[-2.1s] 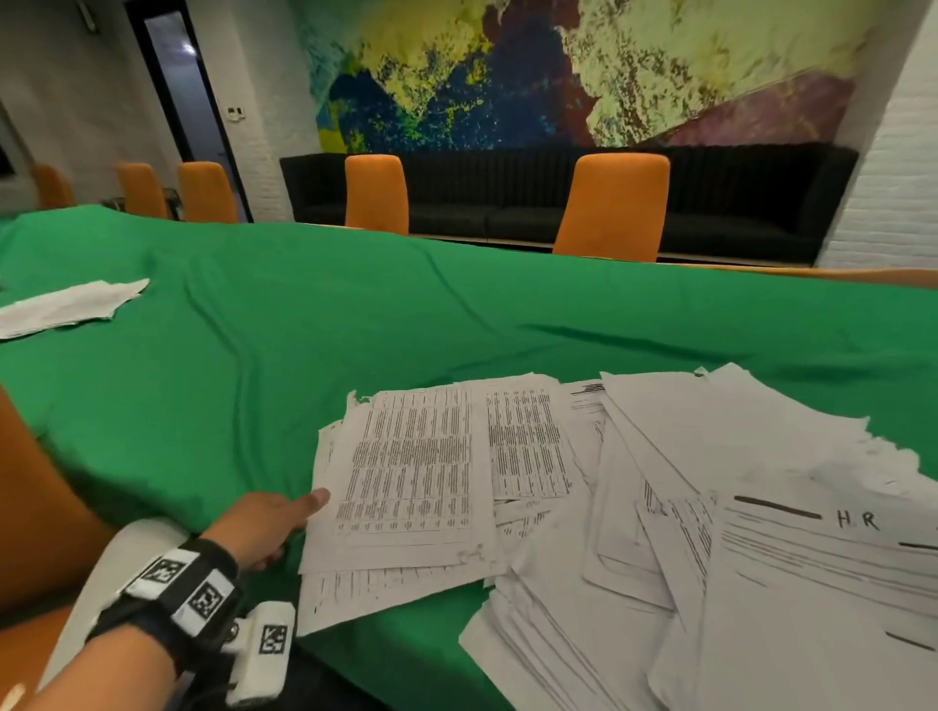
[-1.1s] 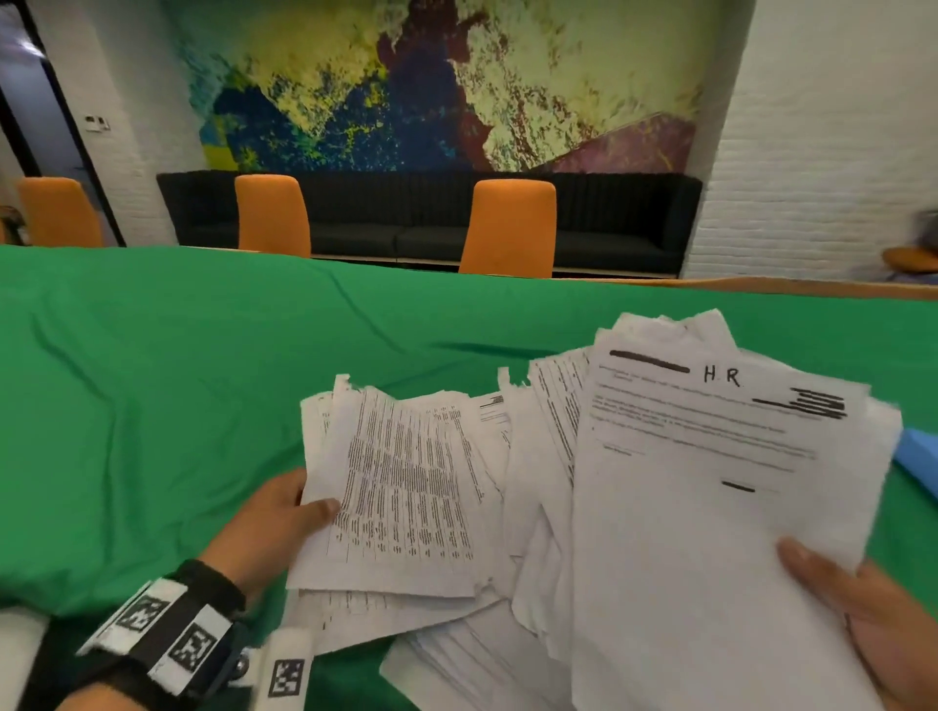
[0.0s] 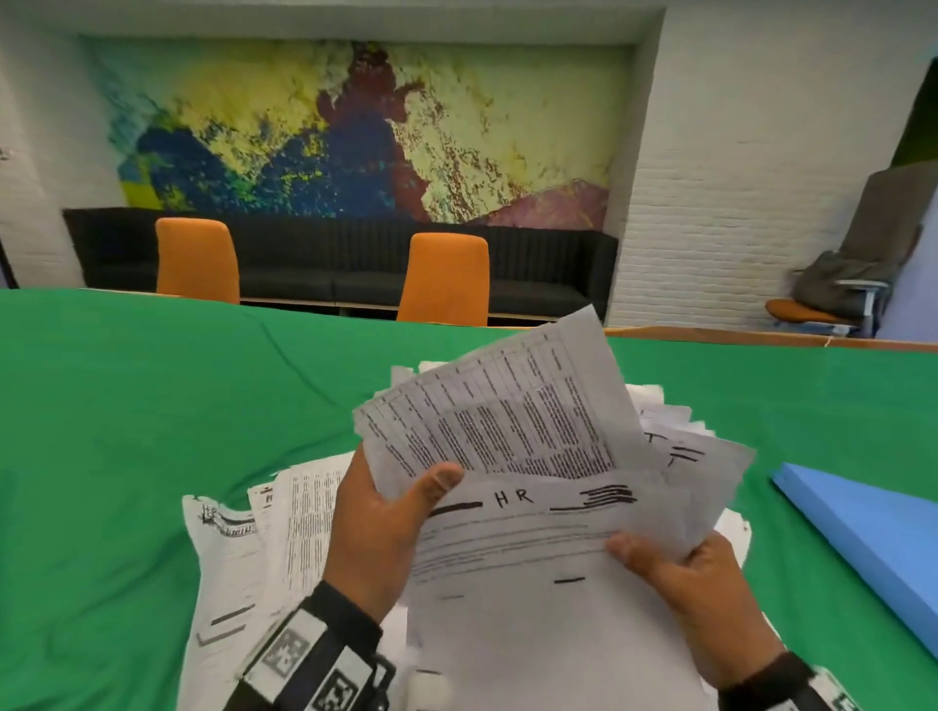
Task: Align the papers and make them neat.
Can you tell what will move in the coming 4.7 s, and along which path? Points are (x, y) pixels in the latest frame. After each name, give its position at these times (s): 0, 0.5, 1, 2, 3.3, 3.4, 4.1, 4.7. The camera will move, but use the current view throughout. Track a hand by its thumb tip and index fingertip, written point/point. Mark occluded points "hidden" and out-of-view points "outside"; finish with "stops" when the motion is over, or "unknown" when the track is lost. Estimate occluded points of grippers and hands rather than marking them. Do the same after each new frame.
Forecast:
thick stack of white papers: (550, 564) (527, 513) (509, 511) (512, 452) (551, 517) (559, 507) (624, 613) (535, 623)
few sheets with printed tables: (498, 410) (509, 324) (507, 417) (515, 306) (384, 378) (398, 404) (504, 606) (527, 622)
left hand: (462, 473)/(438, 424) (426, 403)/(417, 387) (461, 476)/(382, 416) (447, 432)/(394, 390) (398, 239)/(402, 240) unknown
right hand: (613, 551)/(612, 516) (619, 494)/(613, 467) (586, 534)/(585, 493) (601, 481)/(593, 457) (615, 504)/(596, 492) (620, 505)/(604, 492) (591, 574)/(580, 580) (609, 611)/(594, 593)

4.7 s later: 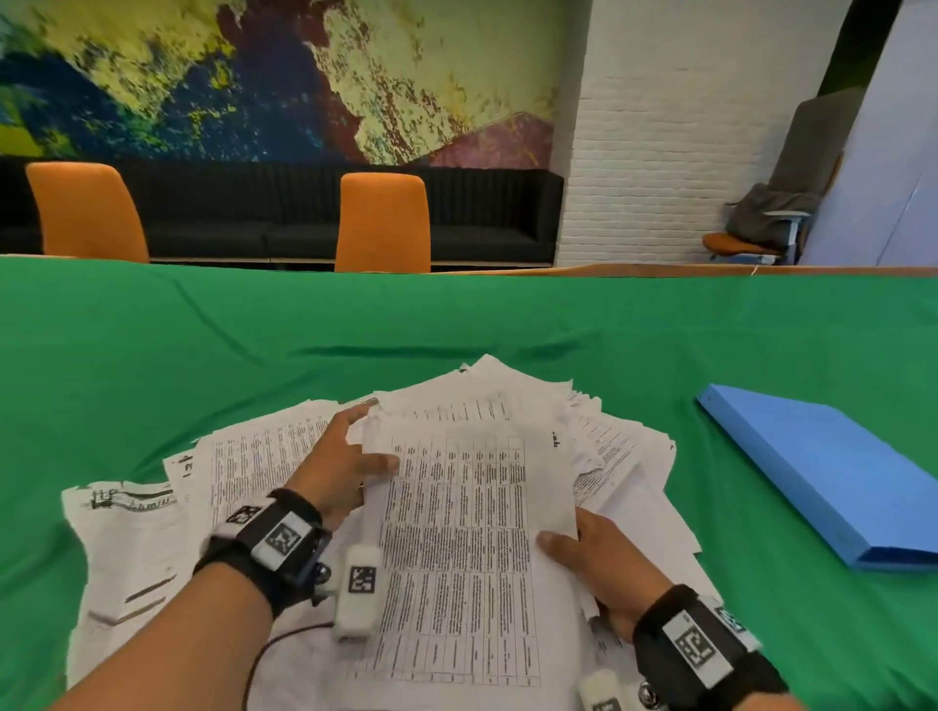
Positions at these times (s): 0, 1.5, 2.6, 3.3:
thick stack of white papers: (469, 557) (547, 461) (538, 534) (518, 552)
small bunch of printed table sheets: (256, 462) (256, 462) (224, 375) (502, 524)
left hand: (397, 464)/(377, 413) (356, 500)/(345, 484) (152, 396)/(158, 362) (425, 536)/(443, 485)
right hand: (540, 537)/(526, 522) (606, 496)/(595, 492) (596, 545)/(586, 527) (598, 482)/(559, 507)

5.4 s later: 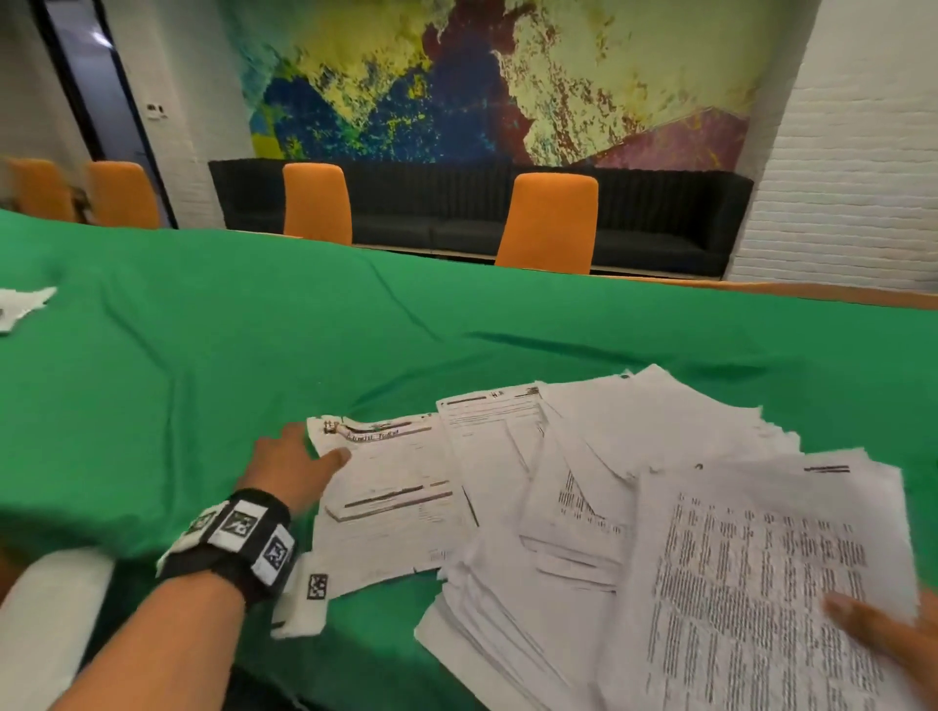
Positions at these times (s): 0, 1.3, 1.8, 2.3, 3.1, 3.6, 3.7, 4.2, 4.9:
thick stack of white papers: hidden hidden (754, 587) (757, 588) (778, 604) (682, 580) (680, 580) (712, 574) (704, 514)
bunch of sheets headed Admin Form: (388, 495) hidden (489, 382) (498, 264) (617, 562) (660, 583) (664, 584) (722, 581) (702, 522)
single sheet with printed table: hidden hidden hidden (476, 455) (423, 458) stops

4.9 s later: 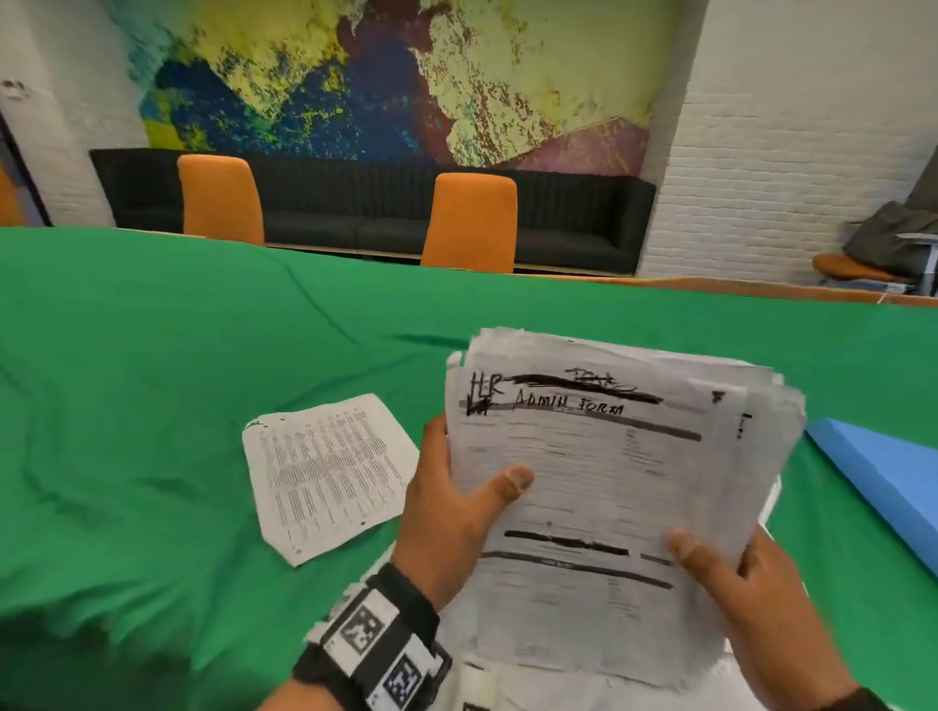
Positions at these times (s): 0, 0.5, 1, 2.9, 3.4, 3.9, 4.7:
thick stack of white papers: (601, 506) (617, 567) (619, 589) (757, 565) (775, 558) (624, 490) (594, 431)
bunch of sheets headed Admin Form: (586, 520) (611, 567) (605, 588) hidden hidden hidden hidden
single sheet with printed table: (325, 474) (347, 471) (469, 399) (761, 567) (780, 556) (637, 491) (602, 431)
thin bunch of ragged printed sheets: hidden hidden hidden (532, 517) (519, 357) (454, 438) hidden
left hand: (540, 466)/(490, 414) (306, 483)/(286, 474) (390, 386)/(394, 322) (531, 464)/(531, 462) (457, 301)/(454, 271) (474, 399)/(484, 384) (498, 401)/(478, 327)
right hand: (657, 523)/(666, 506) (682, 566)/(679, 550) (685, 567)/(676, 555) (824, 592)/(850, 580) (815, 570)/(850, 575) (693, 489)/(653, 471) (679, 455)/(686, 410)

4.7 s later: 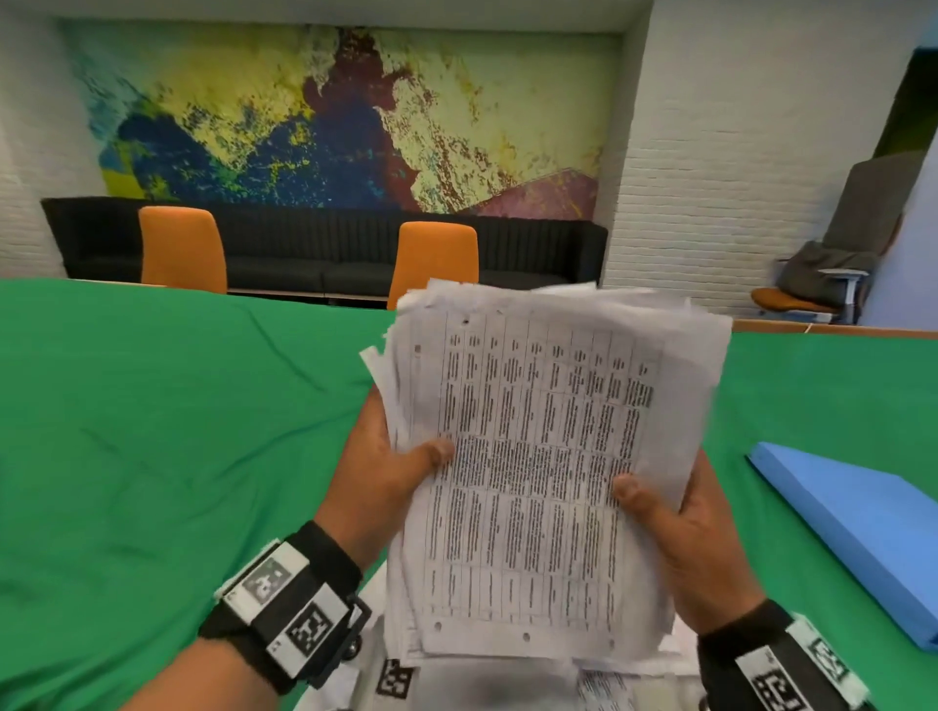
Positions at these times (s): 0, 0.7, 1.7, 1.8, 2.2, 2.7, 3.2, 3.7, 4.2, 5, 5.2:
thick stack of white papers: (542, 469) (541, 459) (721, 535) (723, 569) (727, 571) (727, 574) (729, 572) (718, 576) (724, 568) (546, 514) (548, 521)
thick bunch of printed table sheets: (527, 544) (527, 544) (527, 544) (518, 529) (525, 523) (422, 481) (341, 486) (420, 543) (471, 531) (413, 428) (387, 438)
left hand: (453, 445)/(433, 377) (487, 462)/(437, 409) (439, 572)/(428, 513) (451, 566)/(428, 508) (457, 507)/(432, 508) (341, 491)/(344, 491) (249, 477)/(256, 474) (332, 524)/(323, 534) (373, 513)/(360, 518) (443, 513)/(435, 489) (428, 525)/(436, 498)
right hand: (620, 487)/(625, 444) (568, 516)/(639, 440) (779, 576)/(774, 567) (776, 605)/(778, 594) (783, 615)/(781, 600) (785, 618)/(784, 601) (788, 614)/(789, 600) (769, 600)/(785, 613) (778, 599)/(789, 615) (593, 547)/(591, 532) (595, 562)/(608, 540)

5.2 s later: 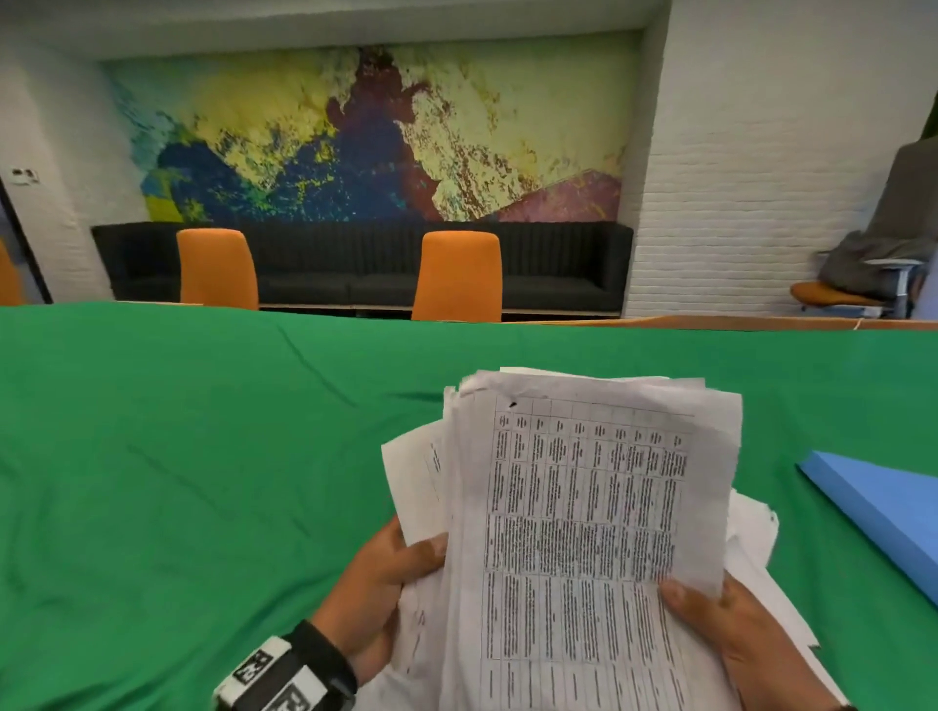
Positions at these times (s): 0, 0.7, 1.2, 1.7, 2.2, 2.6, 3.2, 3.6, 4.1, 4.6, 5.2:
thick stack of white papers: (586, 542) (574, 536) (556, 513) (579, 539) (576, 532) (570, 525) (567, 532) (563, 394) (566, 523) (550, 547) (771, 593)
left hand: (460, 548)/(467, 518) (483, 558)/(485, 510) (501, 522)/(454, 455) (498, 450)/(495, 362) (441, 444)/(445, 416) (461, 399)/(463, 399) (515, 549)/(424, 408) (514, 409)/(471, 386) (509, 465)/(425, 394) (483, 552)/(464, 512) (464, 603)/(450, 583)
right hand: (638, 587)/(651, 561) (638, 567)/(634, 537) (618, 553)/(621, 504) (649, 548)/(647, 503) (673, 528)/(661, 487) (659, 518)/(646, 487) (636, 522)/(661, 464) (613, 472)/(653, 408) (620, 514)/(645, 456) (600, 579)/(591, 563) (834, 637)/(831, 625)

